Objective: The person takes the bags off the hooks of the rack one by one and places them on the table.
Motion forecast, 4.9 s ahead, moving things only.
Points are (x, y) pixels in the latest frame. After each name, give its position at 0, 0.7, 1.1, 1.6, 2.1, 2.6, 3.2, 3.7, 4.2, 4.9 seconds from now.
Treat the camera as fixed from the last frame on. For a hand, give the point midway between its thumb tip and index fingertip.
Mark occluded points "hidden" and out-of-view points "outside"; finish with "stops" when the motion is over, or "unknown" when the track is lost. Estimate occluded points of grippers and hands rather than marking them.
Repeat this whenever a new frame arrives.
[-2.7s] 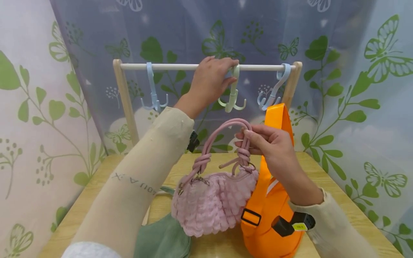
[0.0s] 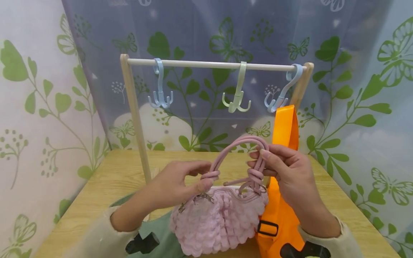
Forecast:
pink puffy handbag: (219, 218) (218, 219) (216, 221) (206, 227) (204, 225) (204, 225) (208, 230) (208, 233) (205, 229) (204, 226)
left hand: (215, 170) (208, 184) (204, 175) (201, 166) (197, 164) (193, 163) (186, 168) (183, 174) stops
right hand: (257, 147) (255, 150) (252, 154) (244, 166) (239, 178) (241, 180) (247, 180) (245, 180) (236, 175) (227, 175)

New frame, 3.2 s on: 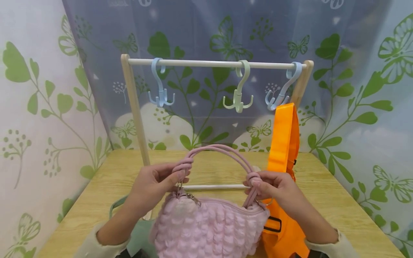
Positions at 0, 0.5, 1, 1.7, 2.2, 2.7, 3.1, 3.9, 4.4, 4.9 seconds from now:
left hand: (187, 167) (184, 173) (182, 171) (182, 173) (182, 178) (183, 184) (182, 187) (185, 182) (197, 183) (211, 184)
right hand: (248, 178) (246, 178) (237, 173) (228, 173) (226, 179) (226, 184) (225, 185) (220, 182) (222, 177) (233, 175)

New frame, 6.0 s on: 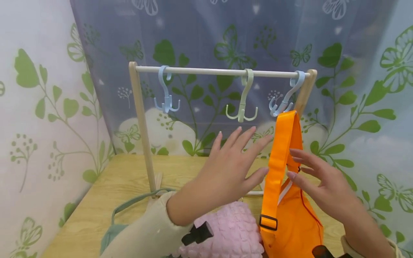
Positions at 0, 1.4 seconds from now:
left hand: (266, 151) (292, 79)
right hand: (283, 160) (291, 123)

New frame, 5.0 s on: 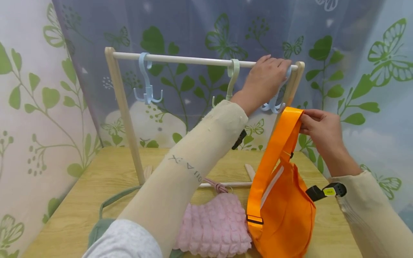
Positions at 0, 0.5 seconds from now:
right hand: (294, 113) (303, 109)

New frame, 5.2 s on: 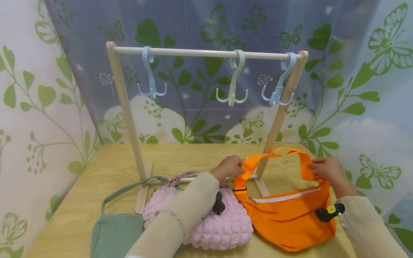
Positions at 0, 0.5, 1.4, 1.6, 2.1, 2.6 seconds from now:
left hand: (240, 169) (238, 177) (241, 176) (242, 174) (244, 162) unknown
right hand: (304, 163) (297, 174) (294, 167) (294, 162) (297, 154) unknown

